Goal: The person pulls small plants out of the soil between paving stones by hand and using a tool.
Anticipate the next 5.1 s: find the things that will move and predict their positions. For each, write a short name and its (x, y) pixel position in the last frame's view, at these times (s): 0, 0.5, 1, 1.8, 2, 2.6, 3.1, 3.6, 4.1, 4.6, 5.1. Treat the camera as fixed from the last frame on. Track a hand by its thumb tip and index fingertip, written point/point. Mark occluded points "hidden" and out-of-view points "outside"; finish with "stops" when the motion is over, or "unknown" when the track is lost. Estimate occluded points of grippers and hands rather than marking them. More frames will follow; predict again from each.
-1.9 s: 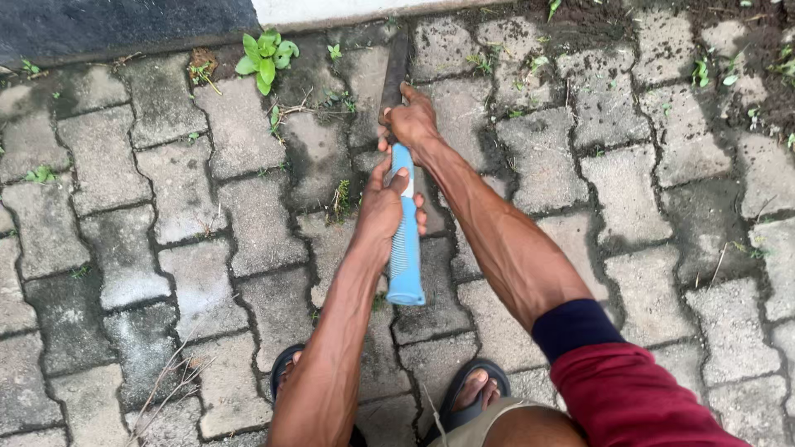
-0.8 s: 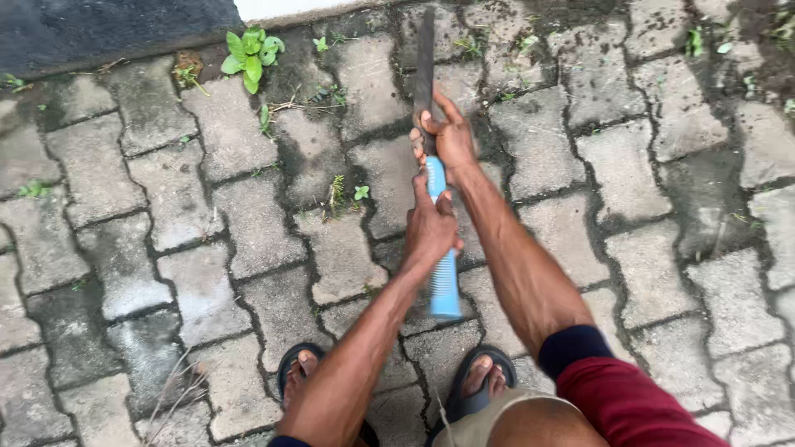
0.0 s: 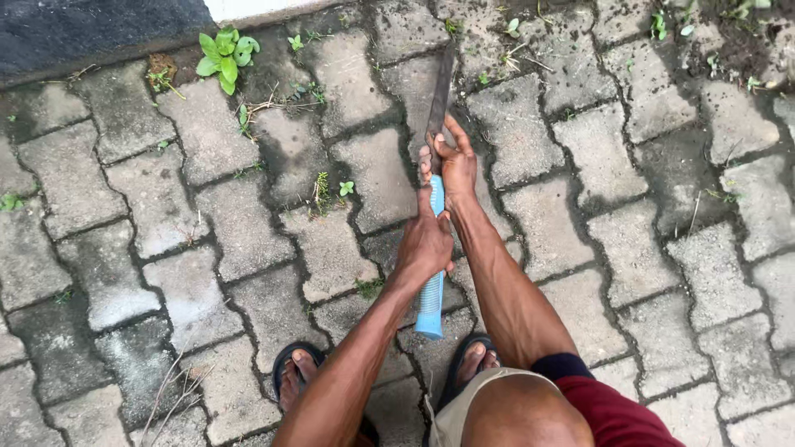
shear blade with blue handle: (436, 184) (444, 185) (434, 182) (440, 201) (443, 206) (420, 233) (417, 233) (408, 226) (397, 218) (410, 222) (414, 246)
left hand: (450, 211)/(432, 186) (451, 206)/(439, 187) (455, 215)/(437, 192) (451, 232)/(436, 210) (450, 237)/(434, 217) (439, 258)/(423, 245) (441, 254)/(423, 240) (417, 247)/(404, 234) (420, 245)/(403, 228) (416, 241)/(402, 226) (429, 273)/(417, 260)
right hand: (437, 138)/(445, 113) (452, 134)/(461, 116) (431, 137)/(434, 114) (451, 156)/(458, 142) (442, 168)/(454, 147) (406, 194)/(408, 173) (405, 206)/(405, 173) (405, 189)/(410, 165) (392, 180)/(394, 161) (410, 184)/(411, 172) (411, 215)/(409, 199)

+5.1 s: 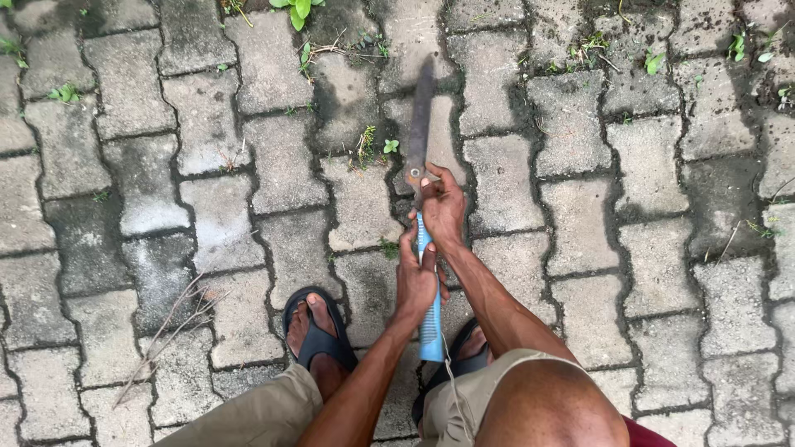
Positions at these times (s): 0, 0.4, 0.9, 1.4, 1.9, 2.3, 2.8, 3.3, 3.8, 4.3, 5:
shear blade with blue handle: (421, 215) (426, 221) (441, 168) (416, 157) (421, 167) (422, 160) (399, 153) (417, 192) (410, 144) (415, 134) (375, 168)
left hand: (432, 244)/(422, 230) (442, 249)/(431, 233) (450, 190)/(438, 170) (428, 192)/(408, 165) (419, 191)/(409, 163) (430, 178)/(419, 158) (418, 183)/(402, 169) (426, 216)/(412, 193) (413, 156)/(401, 145) (424, 140)/(410, 125) (380, 194)/(361, 170)
right hand: (425, 184)/(425, 168) (425, 197)/(429, 167) (446, 132)/(461, 109) (421, 126)/(430, 106) (427, 121)/(443, 102) (434, 118)/(441, 100) (407, 122)/(412, 108) (424, 147)/(433, 132) (410, 114)/(419, 87) (417, 93)/(423, 69) (377, 135)/(384, 112)

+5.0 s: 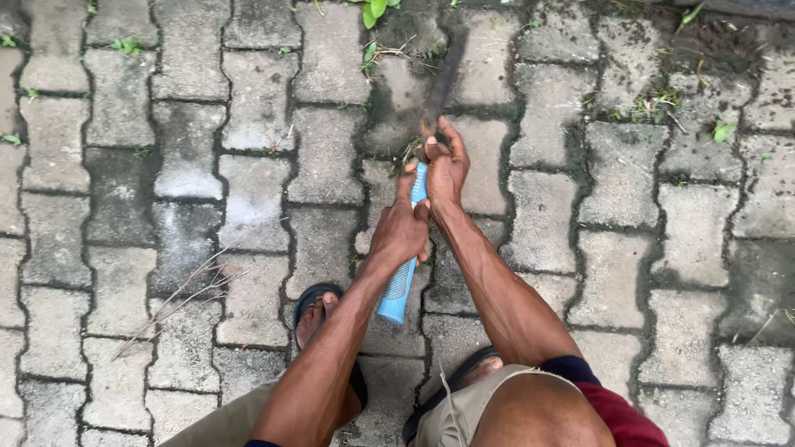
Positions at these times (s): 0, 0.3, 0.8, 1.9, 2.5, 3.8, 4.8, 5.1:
shear blade with blue handle: (421, 174) (412, 173) (421, 179) (391, 150) (409, 171) (400, 200) (421, 193) (394, 191)
left hand: (424, 203)/(408, 174) (420, 200)/(397, 167) (427, 208)/(412, 180) (397, 177)/(384, 141) (412, 198)/(395, 168) (407, 209)/(396, 190) (431, 206)/(416, 193) (422, 218)/(405, 206)
right hand: (429, 141)/(439, 119) (417, 141)/(426, 121) (430, 149)/(438, 127) (409, 104)/(418, 90) (419, 139)/(423, 124) (403, 157)/(416, 135) (426, 157)/(423, 142) (384, 155)/(385, 142)

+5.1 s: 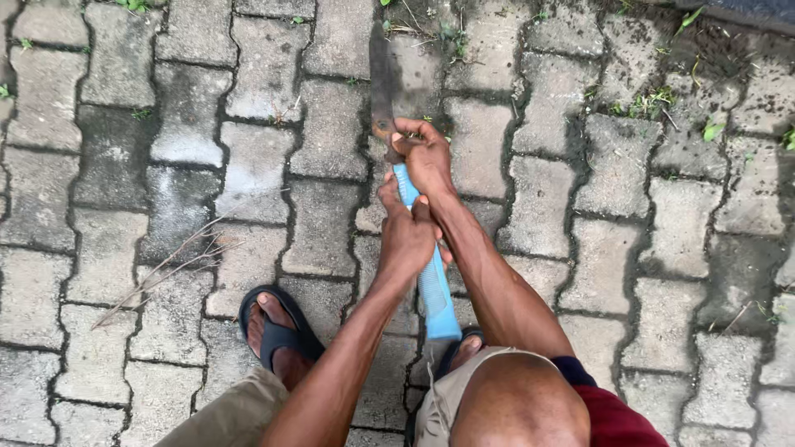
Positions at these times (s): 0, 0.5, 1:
shear blade with blue handle: (402, 175) (431, 174) (392, 168)
left hand: (431, 202)/(414, 190) (448, 188)/(434, 178) (404, 197)/(382, 174)
right hand: (395, 138)/(396, 125) (435, 137)/(436, 125) (483, 67)/(476, 52)

